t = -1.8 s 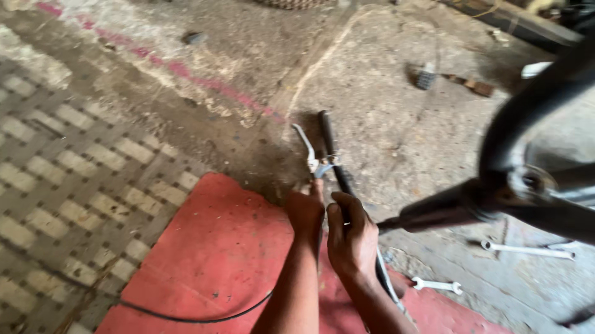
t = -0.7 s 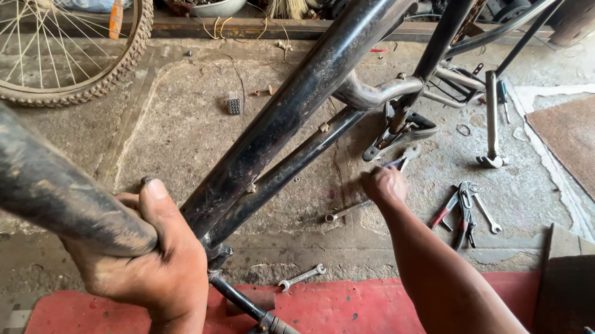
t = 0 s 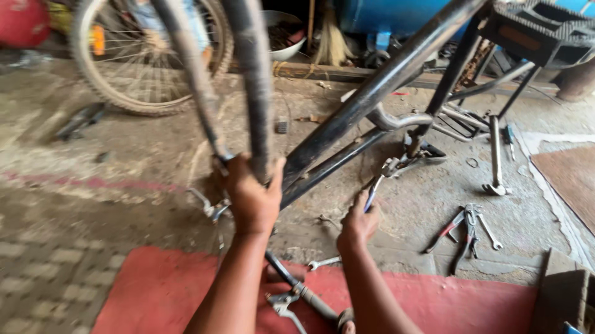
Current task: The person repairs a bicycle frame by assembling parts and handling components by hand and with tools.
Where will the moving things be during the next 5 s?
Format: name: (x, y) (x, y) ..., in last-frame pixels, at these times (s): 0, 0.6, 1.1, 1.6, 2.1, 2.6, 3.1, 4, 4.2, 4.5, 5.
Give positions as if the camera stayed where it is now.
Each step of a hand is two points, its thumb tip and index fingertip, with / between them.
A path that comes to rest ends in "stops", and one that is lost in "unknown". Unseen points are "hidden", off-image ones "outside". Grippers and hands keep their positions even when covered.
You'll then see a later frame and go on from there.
blue-handled pliers: (376, 186) (187, 268) (179, 241) (198, 199) (221, 197) (216, 204) (217, 203) (202, 237) (212, 267) (199, 274) (199, 274)
long silver ring spanner: (335, 222) (327, 261) stops
left hand: (284, 162)/(260, 164) (198, 252)/(198, 260) (177, 232)/(189, 227) (196, 235)/(192, 232) (217, 236)/(211, 228) (221, 237)/(211, 229) (223, 230)/(211, 228) (206, 233)/(210, 236) (204, 232)/(206, 232) (198, 232)/(201, 230) (200, 228)/(202, 230)
right hand: (363, 193)/(359, 204) (176, 307)/(182, 315) (176, 265)/(191, 226) (220, 165)/(238, 162) (251, 163)/(257, 168) (244, 168)/(258, 176) (246, 167)/(260, 178) (217, 207)/(222, 198) (216, 226)/(220, 222) (214, 231)/(217, 227) (213, 222)/(211, 228)

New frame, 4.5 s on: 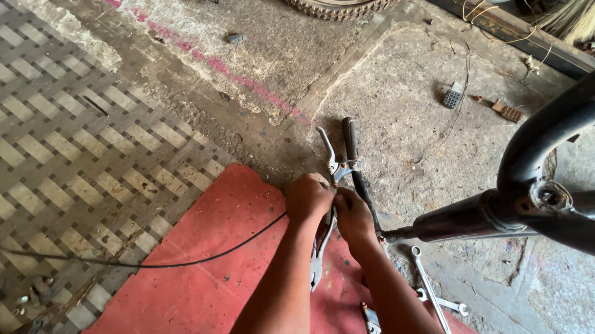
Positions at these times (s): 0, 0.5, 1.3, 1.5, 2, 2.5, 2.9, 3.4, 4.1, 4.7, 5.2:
black brake cable: (177, 265) (173, 266) (164, 251) (165, 252) (176, 219) (178, 232) (176, 250) (20, 265) outside hidden hidden
left hand: (323, 190)/(326, 187) (327, 186)/(326, 187) (309, 179)/(314, 172) (315, 174)/(317, 171) (316, 142)/(319, 146) (314, 162)/(315, 166) (342, 142)/(343, 147) (339, 87)/(335, 89) unknown
right hand: (339, 197)/(340, 189) (338, 182)/(329, 184) (333, 191)/(337, 186) (345, 183)/(351, 175) (342, 177)/(349, 149) (339, 172)/(335, 154) (337, 174)/(339, 152) (304, 158)/(297, 149) unknown

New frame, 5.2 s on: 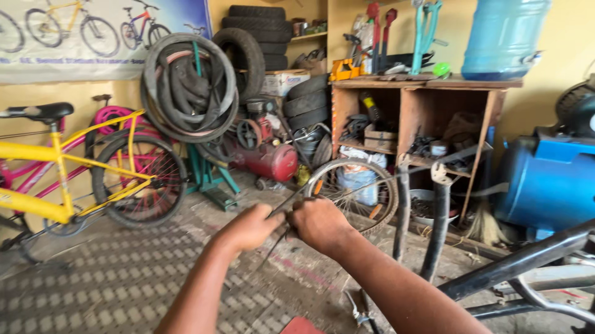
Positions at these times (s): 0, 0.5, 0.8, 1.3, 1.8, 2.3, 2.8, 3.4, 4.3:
black brake cable: (279, 238) (243, 184) (230, 179) (173, 224) (154, 237) (197, 306) (251, 177) (319, 194) (295, 190)
left hand: (282, 217)/(273, 226) (244, 209)/(246, 217) (232, 197)/(232, 201) (218, 187)/(217, 191) (252, 209)/(249, 203) (287, 210)/(286, 201) (251, 207)/(253, 202) (295, 213)/(296, 209) (276, 196)/(291, 206)
right hand: (289, 238)/(300, 226) (373, 175)/(365, 174) (404, 167)/(402, 161) (408, 163)/(402, 136) (292, 219)/(270, 189) (308, 201)/(294, 197) (365, 200)/(369, 206) (351, 172)/(353, 165) (315, 193)/(311, 194)

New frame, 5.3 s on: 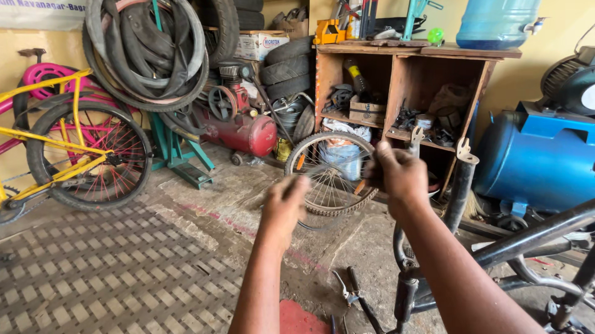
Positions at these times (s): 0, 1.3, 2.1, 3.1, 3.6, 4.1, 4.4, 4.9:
black brake cable: (330, 190) (310, 182) (303, 162) (296, 180) (313, 204) (322, 201) (291, 185) (249, 193)
left hand: (303, 180)/(308, 185) (279, 162)/(290, 173) (262, 169)/(274, 183) (256, 167)/(270, 186) (280, 181)/(295, 188) (296, 176)/(309, 193) (250, 177)/(264, 189) (215, 177)/(228, 194)
right hand: (382, 143)/(372, 158) (365, 159)/(348, 168) (357, 167)/(350, 170) (314, 179)/(315, 176) (325, 206)/(321, 203) (340, 177)/(346, 175) (372, 166)/(371, 166) (373, 179)/(357, 181)

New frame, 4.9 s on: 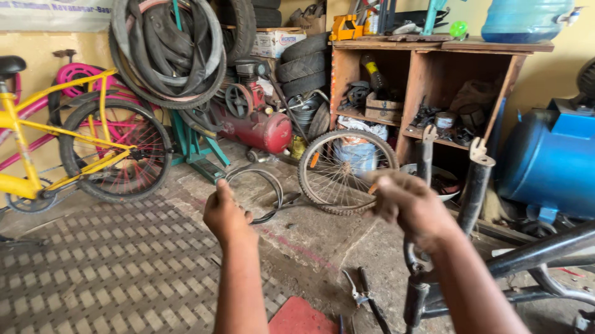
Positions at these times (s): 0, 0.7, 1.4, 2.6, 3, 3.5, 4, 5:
black brake cable: (254, 195) (335, 199) (329, 199) (271, 195) (295, 190) (318, 194) (346, 213) (333, 207)
left hand: (220, 178)/(233, 195) (319, 187)/(325, 197) (322, 180)/(323, 175) (236, 183)/(246, 183) (260, 182)/(274, 179) (270, 174)/(298, 175) (325, 179)/(333, 198) (302, 180)/(318, 190)
right hand: (380, 183)/(363, 184) (353, 167)/(348, 149) (341, 191)/(317, 166) (345, 298)/(332, 301) (342, 271)/(335, 265) (363, 199)/(341, 186) (351, 189)/(348, 182) (342, 193)/(348, 176)

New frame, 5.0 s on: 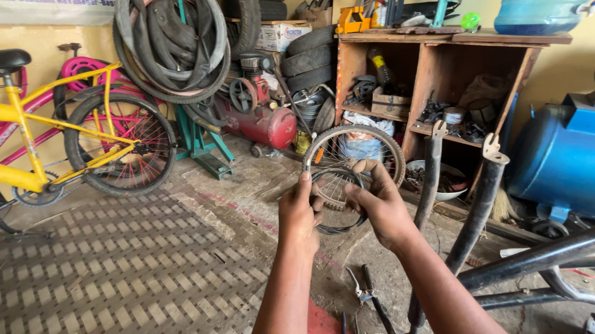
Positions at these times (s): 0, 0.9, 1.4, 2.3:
black brake cable: (337, 200) (349, 204) (344, 208) (318, 195)
left hand: (306, 173)/(322, 184) (332, 178)/(337, 198) (330, 177)/(335, 199) (285, 189)/(288, 199)
right hand: (347, 186)/(353, 169) (374, 182)/(368, 178) (379, 167)/(379, 169) (352, 170)/(352, 179)

